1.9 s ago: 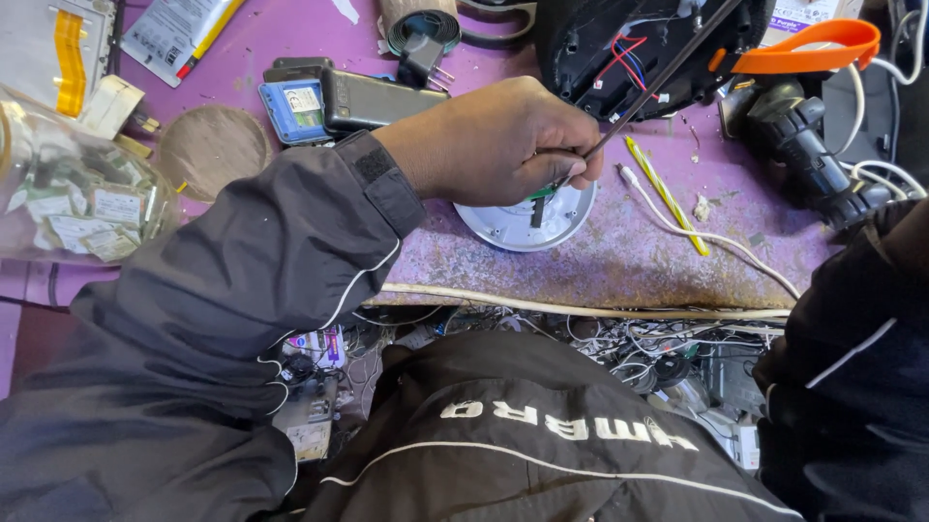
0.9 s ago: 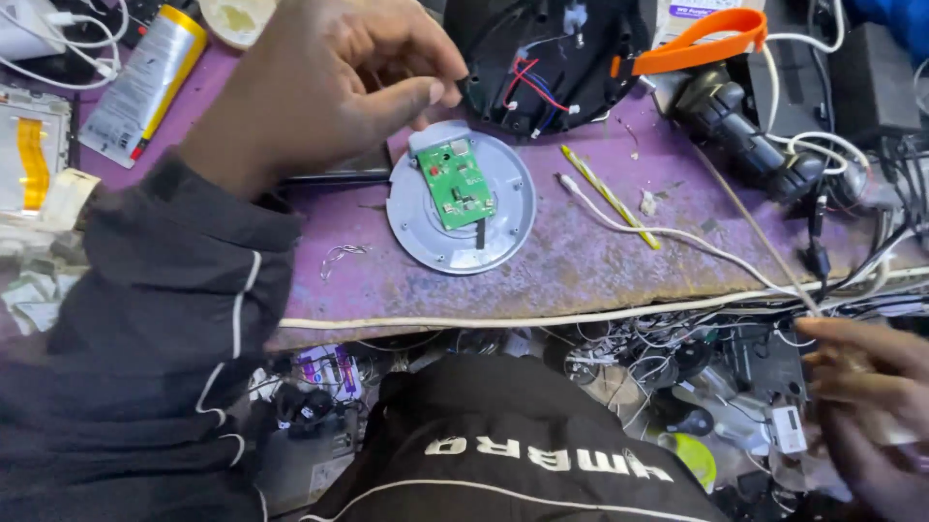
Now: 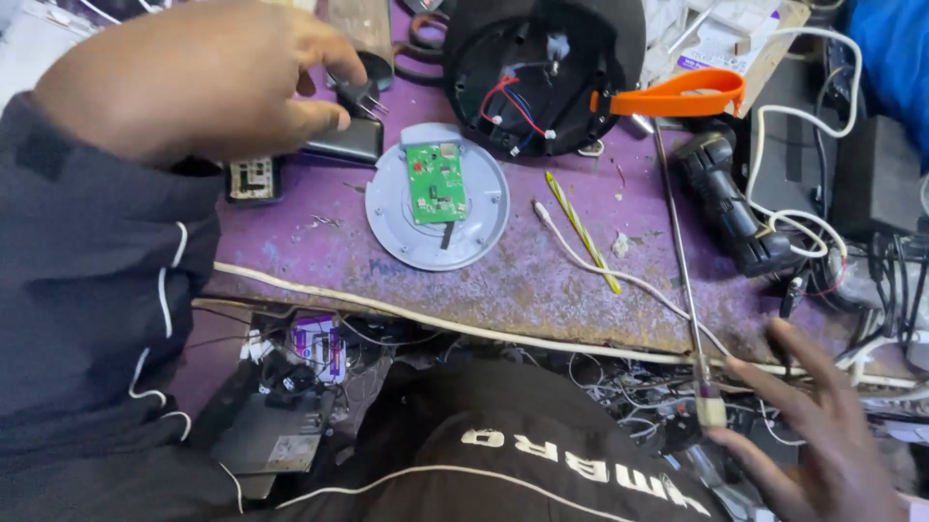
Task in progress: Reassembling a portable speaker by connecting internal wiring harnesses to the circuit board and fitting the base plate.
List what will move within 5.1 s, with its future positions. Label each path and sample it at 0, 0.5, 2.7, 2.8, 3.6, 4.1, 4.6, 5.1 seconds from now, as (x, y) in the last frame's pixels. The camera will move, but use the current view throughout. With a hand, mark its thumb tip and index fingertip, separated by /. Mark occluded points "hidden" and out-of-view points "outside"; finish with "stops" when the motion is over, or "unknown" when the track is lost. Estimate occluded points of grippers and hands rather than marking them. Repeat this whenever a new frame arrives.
round white base plate with green circuit board: (437, 199) (437, 199) (431, 236) (427, 224) (405, 215) (413, 208) (414, 199) (414, 185)
black round speaker body with orange strap and wires: (541, 68) (541, 68) (541, 68) (541, 68) (534, 88) (533, 86) (531, 70) (502, 46)
left hand: (339, 123)/(355, 88) (407, 245)/(387, 159) (463, 322)/(371, 154) (462, 315)/(366, 152) (398, 302)/(363, 129) (407, 296)/(365, 118) (419, 282)/(365, 110) (426, 265)/(352, 106)
right hand: (712, 446)/(734, 366) (519, 336)/(527, 279) (604, 61)/outside (574, 35)/outside (536, 149)/(543, 22) (544, 147)/(550, 7) (550, 113)/outside (522, 57)/(498, 46)

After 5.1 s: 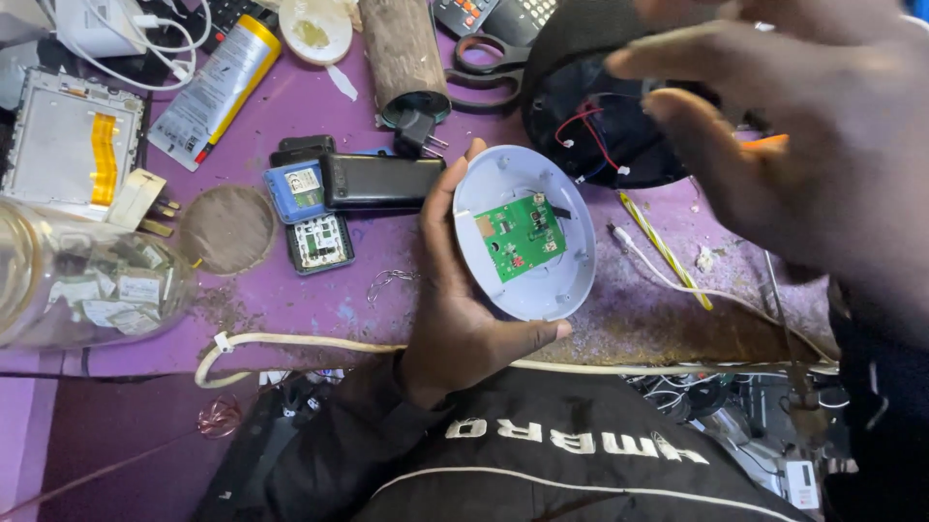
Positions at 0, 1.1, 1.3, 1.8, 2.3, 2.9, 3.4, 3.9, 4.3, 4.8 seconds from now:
round white base plate with green circuit board: (524, 233) (546, 230) (541, 226) (537, 222) (535, 220) (546, 226) (550, 233) (547, 231) (540, 226) (504, 239)
black round speaker body with orange strap and wires: (621, 93) (621, 93) (621, 93) (625, 64) (625, 59) (630, 64) (641, 68) (643, 76) (641, 79) (642, 87)
left hand: (572, 329)/(463, 162) (510, 261)/(507, 191) (510, 262)/(500, 186) (516, 263)/(509, 186) (514, 261)/(503, 176) (522, 271)/(523, 191) (524, 275)/(525, 191) (523, 270)/(518, 191) (514, 299)/(501, 193) (495, 315)/(473, 213)
right hand: (665, 95)/(629, 82) (641, 205)/(649, 169) (621, 191)/(627, 147) (609, 180)/(604, 170) (584, 175)/(598, 146) (584, 189)/(592, 175) (588, 196)/(636, 178) (591, 200)/(580, 181) (589, 210)/(575, 194) (570, 230)/(570, 217)

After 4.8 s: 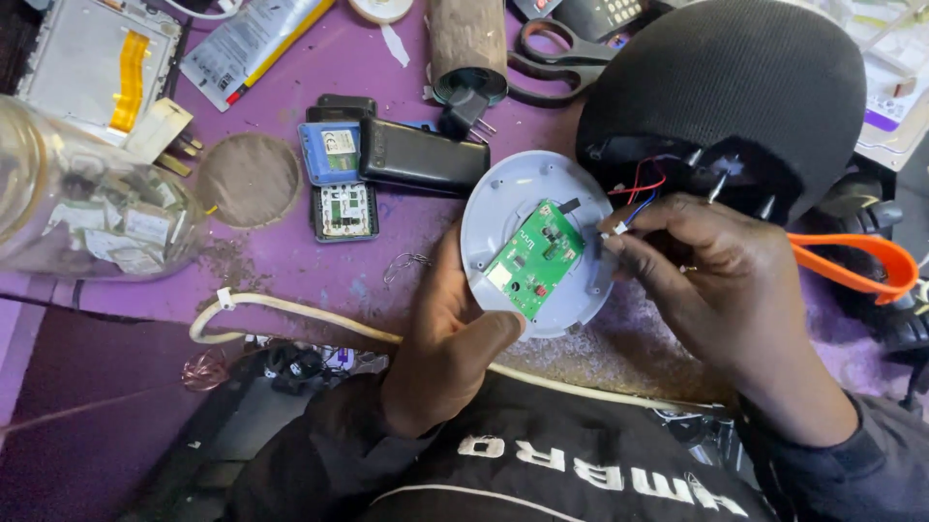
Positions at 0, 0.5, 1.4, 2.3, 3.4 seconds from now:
round white base plate with green circuit board: (537, 245) (526, 249) (415, 202) (492, 191) (497, 182)
black round speaker body with orange strap and wires: (721, 109) (718, 99) (684, 242) (709, 278) (687, 252)
left hand: (514, 324)/(508, 212) (507, 319)/(498, 211) (404, 277)/(379, 171) (443, 242)/(453, 138) (436, 231)/(451, 132)
right hand: (608, 248)/(610, 234) (781, 153)/(756, 179) (772, 271)/(829, 171) (727, 350)/(847, 250) (642, 246)/(647, 223)

